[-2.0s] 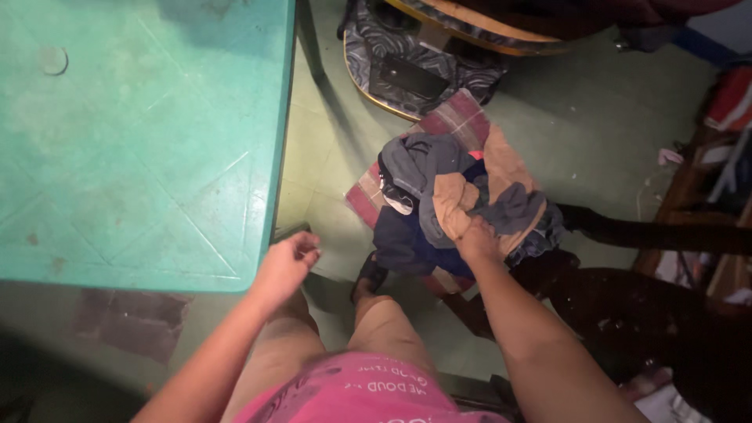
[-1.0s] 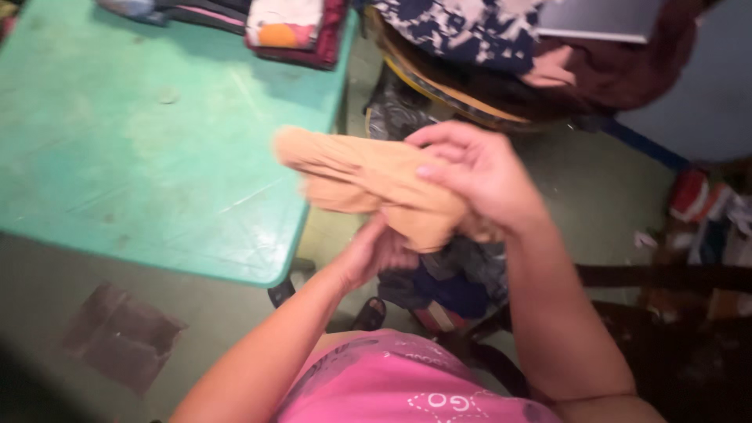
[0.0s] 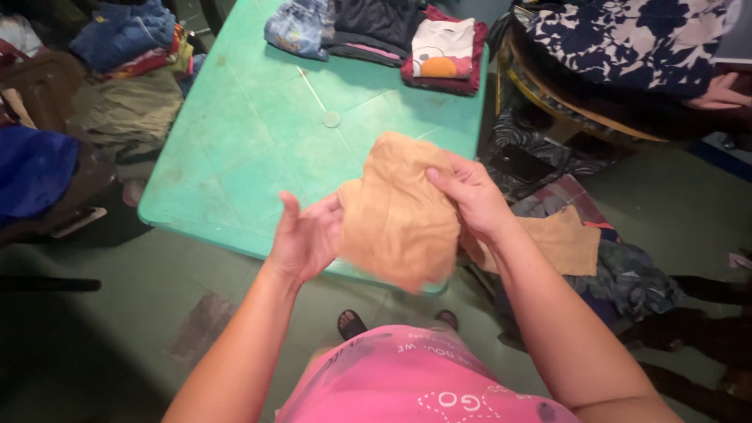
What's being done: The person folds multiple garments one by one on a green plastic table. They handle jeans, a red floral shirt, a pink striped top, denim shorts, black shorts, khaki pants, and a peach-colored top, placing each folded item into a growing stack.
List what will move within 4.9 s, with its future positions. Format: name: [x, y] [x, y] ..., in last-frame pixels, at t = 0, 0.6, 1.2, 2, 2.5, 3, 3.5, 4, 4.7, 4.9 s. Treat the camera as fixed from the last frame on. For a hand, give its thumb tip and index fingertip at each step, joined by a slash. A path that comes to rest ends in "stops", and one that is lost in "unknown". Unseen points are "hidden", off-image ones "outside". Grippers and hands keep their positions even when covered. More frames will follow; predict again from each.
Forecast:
peach-colored pants: [402, 211] [344, 172] [278, 145] [281, 149] [289, 156] [279, 140] [297, 175] [292, 172] [257, 177] [269, 177]
left hand: [294, 194]/[368, 185] [315, 155]/[317, 143] [129, 60]/[136, 57] [49, 141]/[97, 168] [179, 139]/[202, 159] [96, 98]/[110, 87] [153, 169]/[125, 163] [321, 226]/[327, 200] [297, 193]/[284, 180] [283, 189]/[280, 183]
right hand: [431, 174]/[414, 159] [363, 161]/[345, 143] [452, 181]/[454, 178] [397, 163]/[416, 142] [414, 232]/[439, 252] [455, 117]/[451, 120] [447, 197]/[450, 201] [434, 157]/[437, 152] [365, 192]/[371, 195] [412, 190]/[417, 197]

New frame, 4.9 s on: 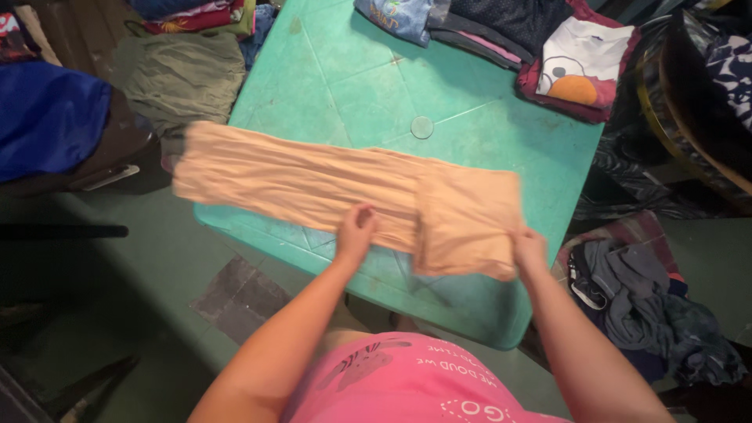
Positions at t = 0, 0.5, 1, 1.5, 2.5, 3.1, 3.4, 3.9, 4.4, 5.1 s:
peach-colored pants: [353, 190] [399, 207] [406, 191] [386, 189] [391, 187] [391, 181] [393, 180] [403, 190] [405, 186] [405, 179]
left hand: [374, 216]/[369, 205] [277, 166]/[232, 151] [258, 148]/[246, 133] [272, 161]/[261, 130] [345, 176]/[340, 149] [301, 124]/[289, 101] [325, 120]/[327, 115] [319, 136]/[315, 142] [327, 120]/[319, 129] [308, 131]/[305, 116]
right hand: [511, 229]/[512, 235] [405, 223]/[407, 203] [332, 213]/[337, 163] [394, 189]/[417, 162] [457, 202]/[474, 183] [564, 197]/[585, 185] [574, 201]/[587, 201] [587, 187]/[592, 182] [591, 169]/[597, 169] [600, 176]/[608, 180]

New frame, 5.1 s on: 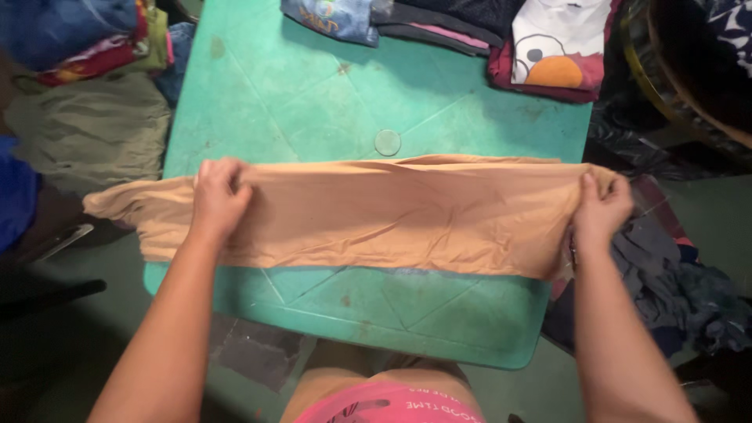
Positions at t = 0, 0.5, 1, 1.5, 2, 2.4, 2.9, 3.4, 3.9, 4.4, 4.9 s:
peach-colored pants: [370, 215] [343, 199] [377, 218] [359, 183] [376, 188] [384, 176] [333, 182] [330, 189] [338, 194] [332, 208] [338, 196]
left hand: [251, 182]/[244, 166] [164, 223]/[152, 229] [263, 271]/[244, 248] [170, 131]/[178, 140] [216, 206]/[236, 197] [333, 263]/[298, 191] [195, 155]/[214, 154] [219, 187]/[224, 173] [252, 196]/[298, 183] [263, 190]/[305, 190] [292, 209]/[313, 200]
right hand: [588, 174]/[598, 177] [336, 235]/[338, 217] [294, 213]/[297, 220] [433, 105]/[425, 124] [448, 215]/[436, 197] [401, 203]/[378, 187] [330, 241]/[330, 221] [307, 199]/[336, 197] [263, 264]/[257, 226] [292, 231]/[291, 218] [301, 254]/[284, 213]

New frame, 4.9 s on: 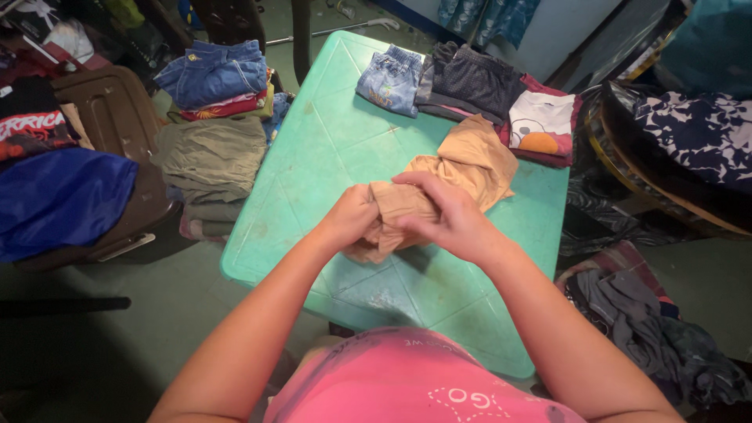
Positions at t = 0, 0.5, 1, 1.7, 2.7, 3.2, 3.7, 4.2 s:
peach-colored pants: [429, 188] [433, 186] [419, 201] [429, 186] [359, 210] [352, 209] [354, 183] [430, 156]
left hand: [386, 203]/[398, 201] [354, 232]/[358, 218] [330, 204]/[350, 206] [362, 209]/[367, 188] [280, 164]/[292, 135] [267, 169]/[282, 137] [223, 155]/[239, 135] [225, 163]/[288, 91]
right hand: [410, 214]/[405, 185] [493, 131]/[505, 130] [472, 139]/[459, 143] [369, 236]/[364, 222] [376, 215]/[371, 237] [359, 230]/[368, 231] [487, 183]/[473, 183] [634, 150]/[632, 129]

